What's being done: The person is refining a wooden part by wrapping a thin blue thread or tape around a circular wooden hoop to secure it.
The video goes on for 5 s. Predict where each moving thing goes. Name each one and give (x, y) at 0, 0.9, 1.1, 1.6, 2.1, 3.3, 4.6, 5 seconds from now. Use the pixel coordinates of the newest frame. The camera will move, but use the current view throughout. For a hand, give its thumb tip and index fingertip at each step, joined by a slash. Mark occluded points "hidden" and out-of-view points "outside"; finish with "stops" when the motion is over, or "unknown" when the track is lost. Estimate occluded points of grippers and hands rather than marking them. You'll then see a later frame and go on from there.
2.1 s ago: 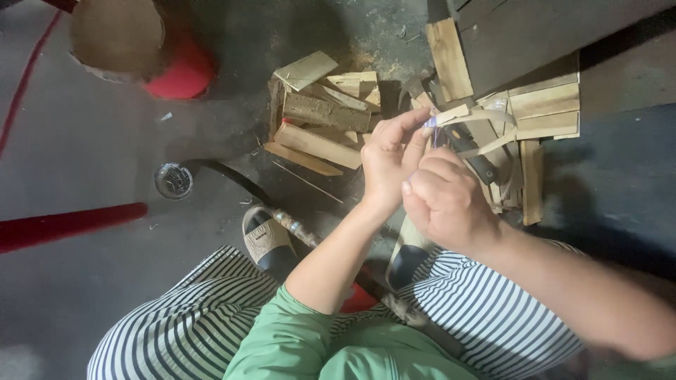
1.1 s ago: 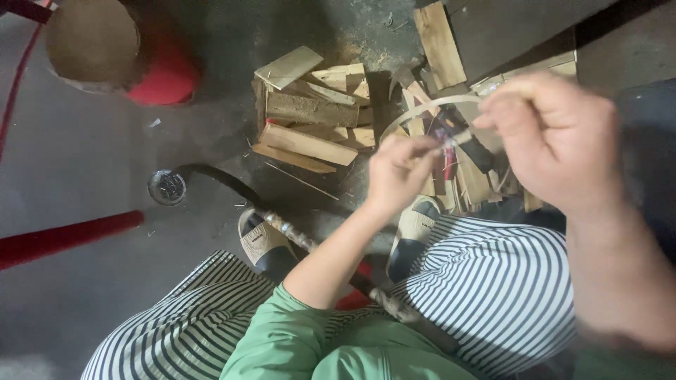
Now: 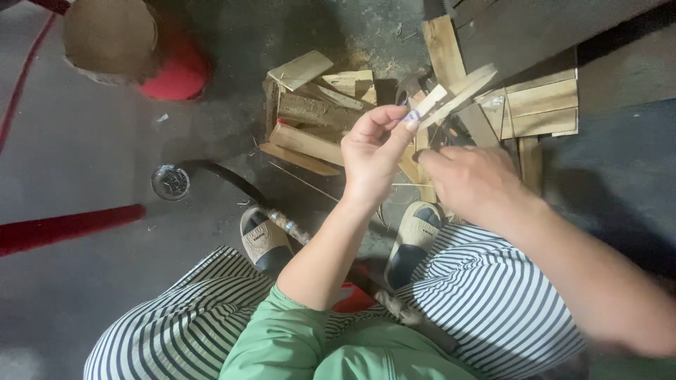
thin wooden hoop: (448, 99) (446, 102) (451, 125) (454, 113) (417, 79) (443, 91) (456, 105) (447, 128)
blue thread: (411, 117) (462, 144) (466, 152) (440, 130) (400, 113) (417, 120) (461, 159) (457, 146)
left hand: (420, 122)/(407, 108) (449, 167)/(458, 155) (463, 178)/(469, 172) (430, 148)/(435, 133) (398, 114)/(388, 100) (417, 133)/(417, 127) (449, 170)/(459, 170) (441, 166)/(452, 156)
right hand: (439, 159)/(425, 159) (496, 81)/(486, 80) (478, 109)/(471, 105) (491, 63)/(487, 58) (428, 155)/(406, 146) (477, 97)/(473, 108) (461, 136)/(453, 139) (460, 120)/(449, 114)

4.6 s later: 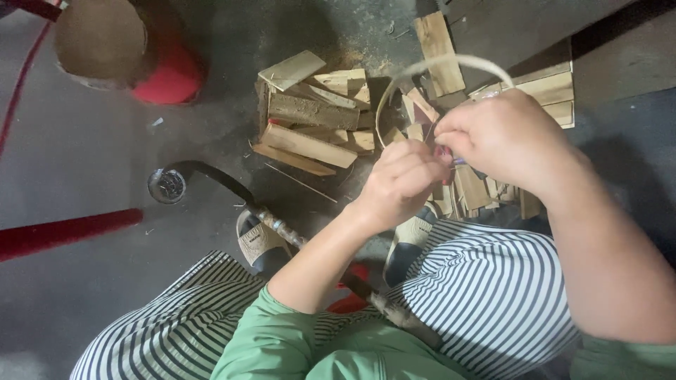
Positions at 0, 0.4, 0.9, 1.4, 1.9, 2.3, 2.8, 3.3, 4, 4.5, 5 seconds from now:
thin wooden hoop: (446, 106) (438, 129) (438, 100) (440, 101) (434, 106) (442, 104) (430, 96) (449, 98) (454, 111) (456, 103) (454, 103)
blue thread: (452, 159) (448, 146) (410, 111) (405, 126) (434, 129) (431, 136) (419, 126) (435, 127) (437, 135) (439, 128) (445, 132)
left hand: (441, 171)/(450, 171) (433, 167)/(443, 157) (401, 127)/(393, 115) (420, 128)/(409, 113) (420, 139)/(394, 104) (422, 140)/(423, 131) (419, 135)/(419, 126) (428, 135)/(428, 126) (429, 140)/(432, 138) (427, 132)/(435, 139) (436, 129)/(437, 138)
right hand: (452, 137)/(444, 140) (451, 121)/(440, 115) (437, 130)/(432, 124) (422, 120)/(416, 122) (442, 117)/(437, 107) (441, 123)/(434, 114) (430, 127)/(423, 118) (447, 124)/(442, 115) (451, 145)/(447, 134) (453, 121)/(449, 118) (454, 130)/(453, 131)

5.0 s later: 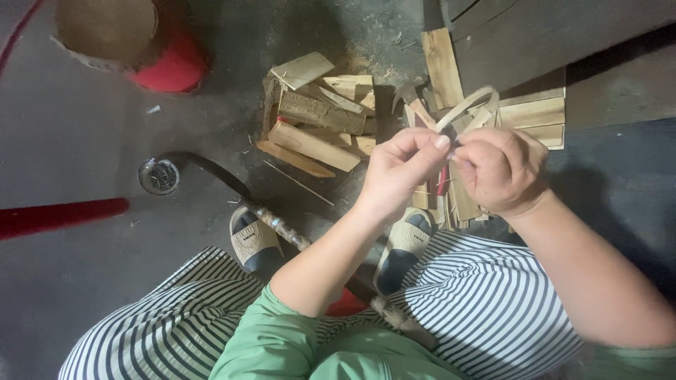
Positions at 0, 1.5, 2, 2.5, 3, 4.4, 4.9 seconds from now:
thin wooden hoop: (465, 118) (441, 131) (448, 129) (443, 115) (437, 124) (446, 135) (429, 118)
blue thread: (453, 146) (442, 142) (444, 134) (443, 144) (444, 136) (437, 161) (441, 144)
left hand: (446, 142)/(445, 150) (423, 138)/(423, 139) (426, 141)/(435, 140) (435, 153)/(440, 145) (427, 153)/(432, 139) (430, 163)/(431, 157) (438, 151)/(436, 150)
right hand: (462, 144)/(460, 145) (446, 149)/(470, 142) (455, 136)/(448, 130) (448, 153)/(447, 134) (452, 144)/(450, 128) (450, 170)/(449, 159) (455, 138)/(452, 138)

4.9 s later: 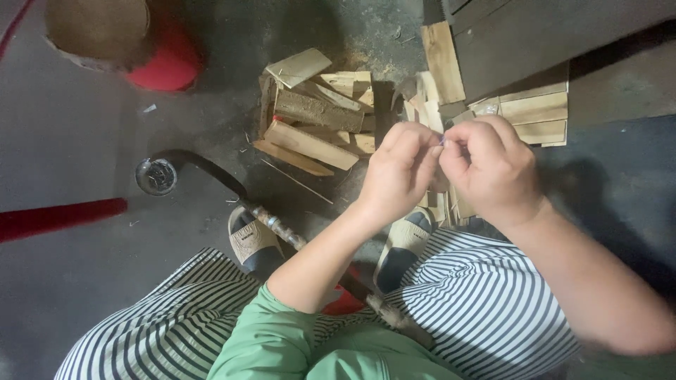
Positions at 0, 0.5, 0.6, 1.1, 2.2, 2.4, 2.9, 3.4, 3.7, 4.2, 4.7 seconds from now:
thin wooden hoop: (429, 114) (412, 124) (418, 122) (418, 118) (442, 99) (443, 95) (467, 95) (433, 114) (436, 108) (455, 127) (467, 120)
blue thread: (441, 140) (442, 139) (442, 141) (429, 136) (462, 129) (460, 134) (453, 136) (428, 134) (420, 140) (432, 156) (433, 147)
left hand: (438, 149)/(436, 147) (436, 146)/(437, 138) (433, 145)/(436, 142) (401, 127)/(412, 133) (444, 150)/(441, 119) (440, 143)/(445, 132) (434, 138)/(436, 137) (410, 126)/(418, 123) (403, 125)/(410, 127) (420, 142)/(426, 139) (423, 152)/(433, 143)
right hand: (456, 134)/(453, 134) (453, 137)/(452, 135) (451, 138)/(451, 136) (459, 137)/(445, 135) (466, 148)/(464, 137) (463, 151)/(462, 138) (457, 153)/(461, 150) (446, 155)/(439, 144) (447, 157)/(435, 159) (462, 137)/(447, 131) (464, 139)/(453, 129)

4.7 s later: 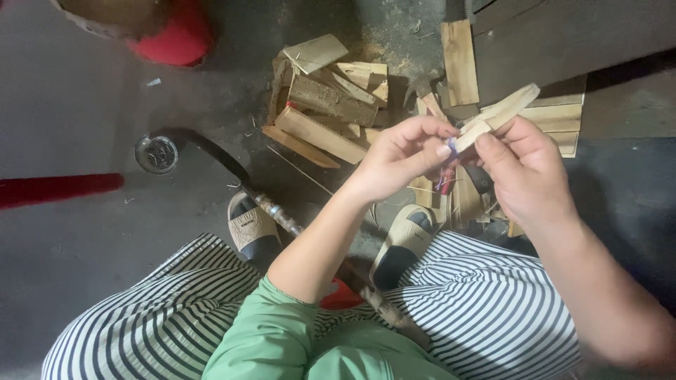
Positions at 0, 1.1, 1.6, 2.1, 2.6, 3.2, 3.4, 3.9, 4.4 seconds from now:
thin wooden hoop: (490, 122) (474, 114) (452, 131) (456, 123) (431, 196) (431, 197) (434, 193) (438, 118) (461, 128)
blue thread: (452, 147) (454, 139) (463, 140) (467, 143) (462, 162) (463, 164) (460, 167) (464, 151) (472, 147)
left hand: (443, 150)/(454, 143) (447, 135)/(447, 131) (453, 151)/(454, 141) (456, 150)/(458, 140) (454, 152)/(456, 153) (456, 154)/(456, 157) (454, 156)/(455, 157) (455, 158)/(457, 151) (455, 153)/(457, 150)
right hand: (484, 142)/(473, 131) (458, 154)/(451, 154) (472, 150)/(472, 136) (477, 148)/(471, 139) (475, 154)/(465, 148) (476, 164)/(471, 154) (472, 170)/(474, 158) (475, 167)/(475, 157) (479, 155)/(489, 136)

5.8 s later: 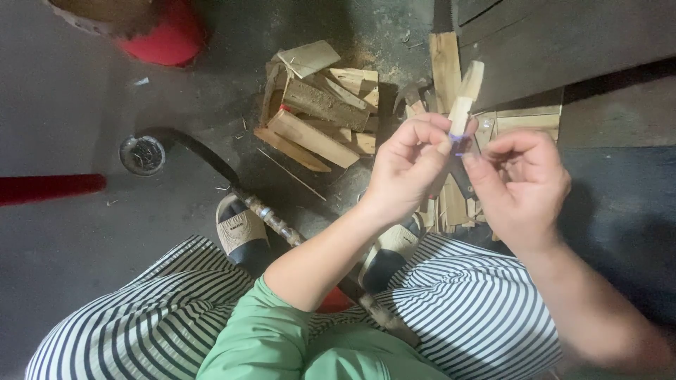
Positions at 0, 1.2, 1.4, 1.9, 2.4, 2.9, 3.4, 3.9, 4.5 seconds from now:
thin wooden hoop: (464, 108) (460, 129) (459, 131) (452, 131) (471, 131) (470, 126) (462, 148) (469, 125) (474, 134)
blue thread: (457, 144) (471, 157) (468, 163) (469, 168) (478, 160) (476, 153) (476, 154) (475, 162) (466, 163)
left hand: (445, 150)/(447, 148) (455, 169)/(457, 158) (452, 170)/(454, 160) (457, 171)/(461, 162) (457, 171)/(461, 166) (453, 164)/(456, 160) (456, 168)/(459, 160) (457, 173)/(460, 170) (459, 171)/(459, 171)
right hand: (472, 161)/(496, 147) (478, 166)/(483, 149) (470, 173)/(474, 154) (480, 167)/(482, 155) (481, 167)/(482, 155) (471, 165)/(472, 147) (488, 157)/(494, 144) (482, 167)/(482, 151) (470, 176)/(474, 158)

